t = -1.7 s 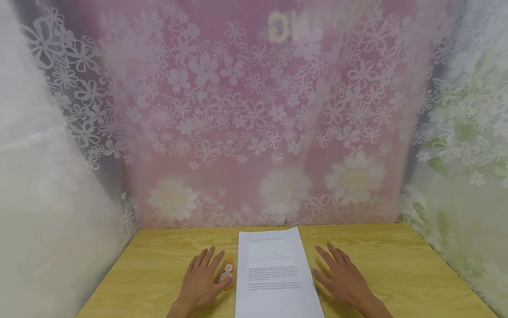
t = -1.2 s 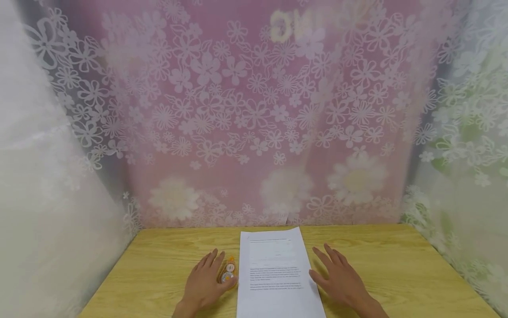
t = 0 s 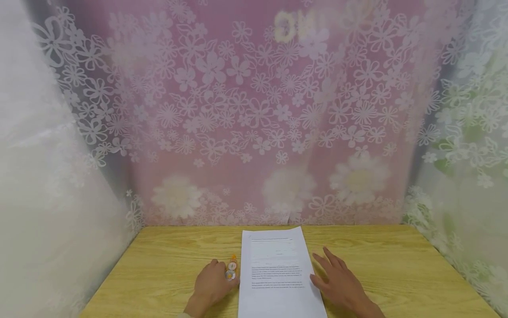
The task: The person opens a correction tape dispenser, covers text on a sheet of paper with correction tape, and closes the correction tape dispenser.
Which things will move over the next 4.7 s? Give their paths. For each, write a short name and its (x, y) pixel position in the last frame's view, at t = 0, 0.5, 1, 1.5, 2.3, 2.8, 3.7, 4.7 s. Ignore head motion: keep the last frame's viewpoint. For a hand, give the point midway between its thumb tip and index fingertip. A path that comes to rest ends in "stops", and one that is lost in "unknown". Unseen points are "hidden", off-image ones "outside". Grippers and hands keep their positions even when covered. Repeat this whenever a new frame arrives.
yellow correction tape dispenser: (232, 269) (232, 269) (231, 258) (231, 251) (249, 261) (262, 265) (273, 273) (275, 273)
left hand: (238, 276) (238, 277) (236, 267) (237, 258) (254, 264) (267, 270) (279, 276) (280, 274)
right hand: (317, 264) (317, 265) (316, 261) (315, 261) (311, 265) (298, 264) (286, 266) (285, 268)

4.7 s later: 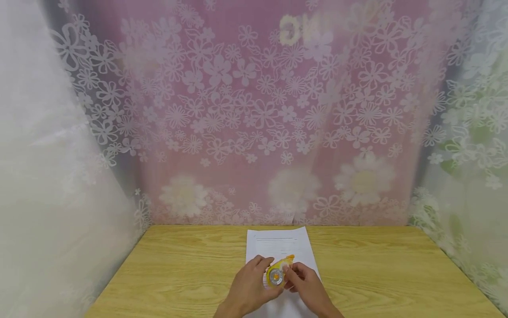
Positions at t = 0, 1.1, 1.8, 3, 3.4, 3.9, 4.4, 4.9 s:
yellow correction tape dispenser: (279, 271) (306, 254) (302, 261) (294, 267) (292, 268) (291, 269) (290, 272) (289, 274)
left hand: (284, 273) (259, 273) (255, 268) (274, 266) (277, 271) (276, 275) (280, 274) (279, 279)
right hand: (289, 267) (314, 248) (307, 252) (297, 263) (295, 265) (294, 267) (294, 269) (293, 271)

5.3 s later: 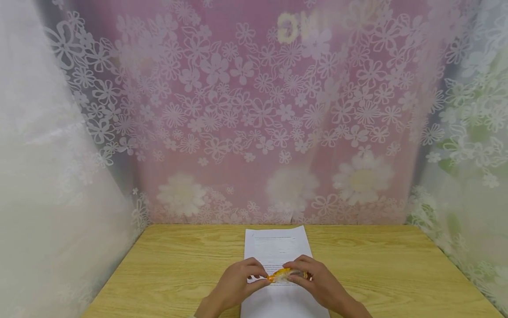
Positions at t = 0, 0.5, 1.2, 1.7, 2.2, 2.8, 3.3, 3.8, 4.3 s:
yellow correction tape dispenser: (286, 275) (286, 277) (285, 279) (285, 280) (284, 281) (285, 281) (284, 285) (283, 283) (283, 278)

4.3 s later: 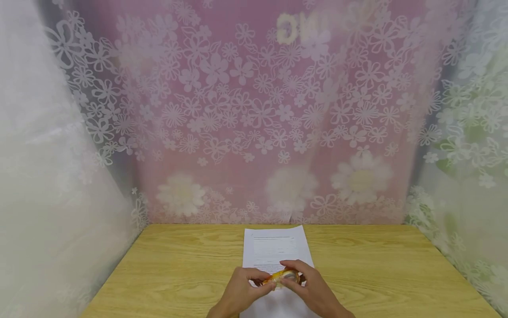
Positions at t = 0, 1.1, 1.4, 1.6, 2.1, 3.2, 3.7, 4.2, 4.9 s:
yellow correction tape dispenser: (282, 277) (282, 270) (283, 271) (290, 268) (301, 265) (303, 265) (305, 258) (300, 243) (284, 237)
left hand: (280, 280) (282, 273) (283, 273) (276, 264) (254, 252) (253, 264) unknown
right hand: (285, 269) (292, 257) (290, 260) (296, 257) (310, 253) (313, 254) (314, 249) (307, 234) (291, 229)

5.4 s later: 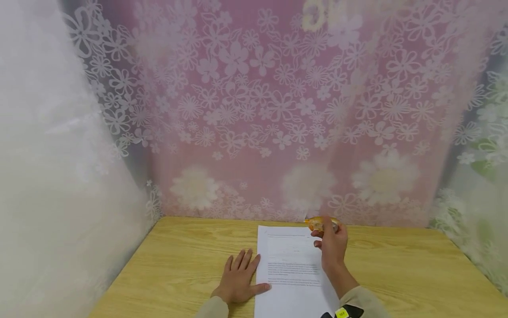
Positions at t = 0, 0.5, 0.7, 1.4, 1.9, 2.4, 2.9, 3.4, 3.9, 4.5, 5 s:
yellow correction tape dispenser: (321, 224) (284, 245) (283, 248) (282, 253) stops
right hand: (329, 217) (292, 234) (289, 239) (285, 245) stops

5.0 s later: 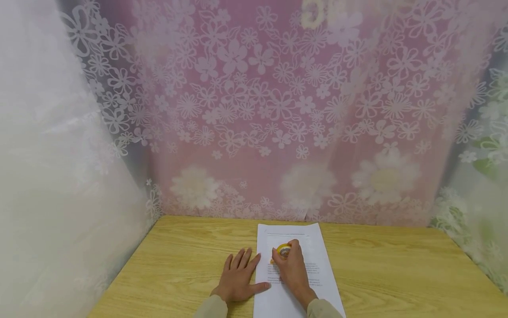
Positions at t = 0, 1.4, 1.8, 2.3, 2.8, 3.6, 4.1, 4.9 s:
yellow correction tape dispenser: (283, 253) (285, 252) (285, 253) (286, 252) (288, 252) (292, 252) (294, 253) (297, 253)
right hand: (284, 247) (287, 247) (287, 248) (288, 247) (290, 247) (295, 248) (295, 248) (299, 248)

